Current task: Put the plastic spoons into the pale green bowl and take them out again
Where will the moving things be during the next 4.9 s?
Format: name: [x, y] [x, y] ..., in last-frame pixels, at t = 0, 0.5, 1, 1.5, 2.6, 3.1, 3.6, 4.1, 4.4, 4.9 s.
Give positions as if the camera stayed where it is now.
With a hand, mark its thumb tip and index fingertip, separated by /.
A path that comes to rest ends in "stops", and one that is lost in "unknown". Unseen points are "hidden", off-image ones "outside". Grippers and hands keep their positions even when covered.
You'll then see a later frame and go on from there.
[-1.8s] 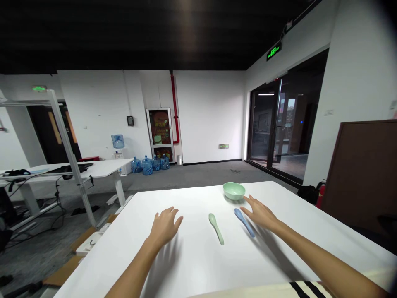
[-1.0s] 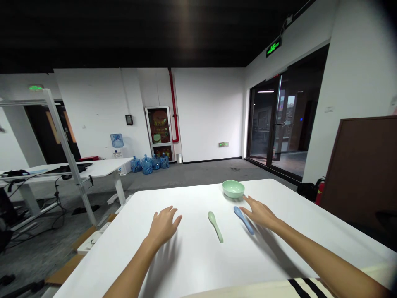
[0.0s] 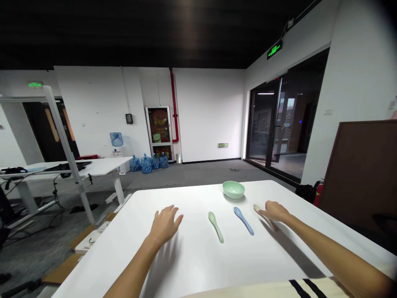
beige plastic spoon: [264, 217] [263, 216] [243, 188] [235, 191] stops
right hand: [259, 211]/[267, 214] [268, 220]/[269, 218] [246, 190]/[248, 194] [233, 188]/[239, 188] [242, 186]/[246, 183] [247, 200]/[250, 193] [247, 203]/[250, 195] [247, 198]/[249, 195] [239, 187]/[242, 190] [235, 190]/[238, 189]

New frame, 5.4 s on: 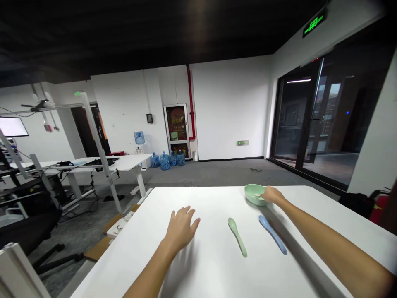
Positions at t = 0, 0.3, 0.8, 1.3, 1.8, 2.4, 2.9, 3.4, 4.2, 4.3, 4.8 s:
beige plastic spoon: [261, 197] [260, 192] [244, 218] [243, 228] [244, 231] [245, 231] stops
pale green plastic spoon: [238, 237] [238, 237] [238, 237] [238, 237] [238, 237] [238, 237] [238, 237] [237, 235] [266, 215] [273, 218] [296, 223]
right hand: [260, 196]/[264, 194] [262, 194]/[266, 199] [247, 221]/[253, 230] [246, 232]/[250, 239] [248, 237]/[252, 242] [248, 238]/[252, 243] [240, 226]/[245, 231] [240, 238]/[239, 232] [268, 218]/[275, 227] [274, 219]/[281, 226] [299, 223]/[304, 229]

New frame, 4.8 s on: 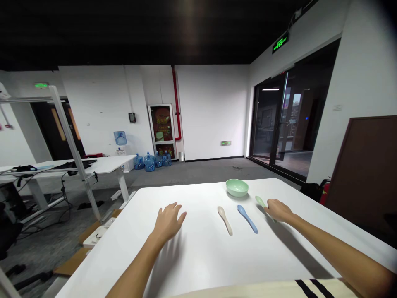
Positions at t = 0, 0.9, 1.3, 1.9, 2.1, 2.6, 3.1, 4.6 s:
right hand: [267, 208]/[270, 211] [268, 213]/[270, 216] [268, 213]/[270, 216] [263, 205]/[268, 210] [255, 197]/[260, 200] [249, 205]/[250, 194] [251, 208]/[251, 197] [222, 217]/[228, 218]

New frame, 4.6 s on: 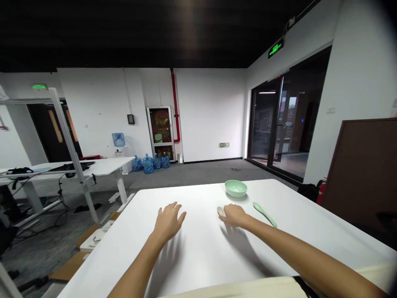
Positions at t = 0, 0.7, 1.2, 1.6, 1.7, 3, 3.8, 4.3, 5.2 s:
beige plastic spoon: [223, 217] [223, 211] [236, 188] hidden hidden [241, 192] stops
right hand: [222, 217]/[227, 218] [226, 215]/[228, 217] [239, 190]/[241, 193] unknown

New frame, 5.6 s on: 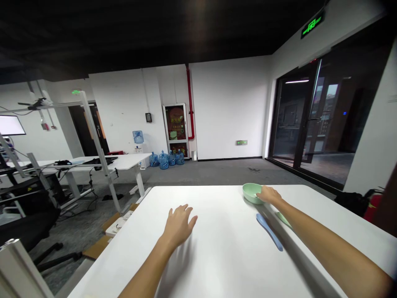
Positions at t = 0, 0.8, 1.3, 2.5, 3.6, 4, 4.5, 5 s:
beige plastic spoon: [262, 196] [263, 191] [265, 212] [263, 232] [265, 235] stops
blue plastic spoon: [269, 231] [269, 231] [269, 231] [269, 231] [269, 230] [269, 225] [240, 218] [228, 229]

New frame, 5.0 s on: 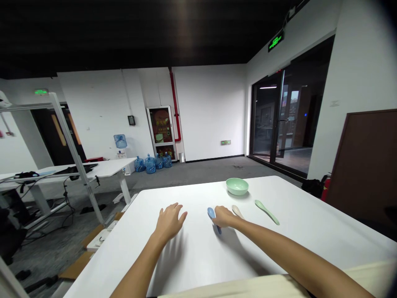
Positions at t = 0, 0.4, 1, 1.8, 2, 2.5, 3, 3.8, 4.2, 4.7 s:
right hand: [218, 224]/[218, 225] [216, 226]/[217, 225] [216, 209]/[223, 213] [254, 206]/[256, 194] [256, 206]/[258, 194] [255, 208]/[256, 197] [255, 209]/[256, 198] [248, 203]/[251, 202] [240, 217]/[248, 219] [243, 215]/[248, 217]

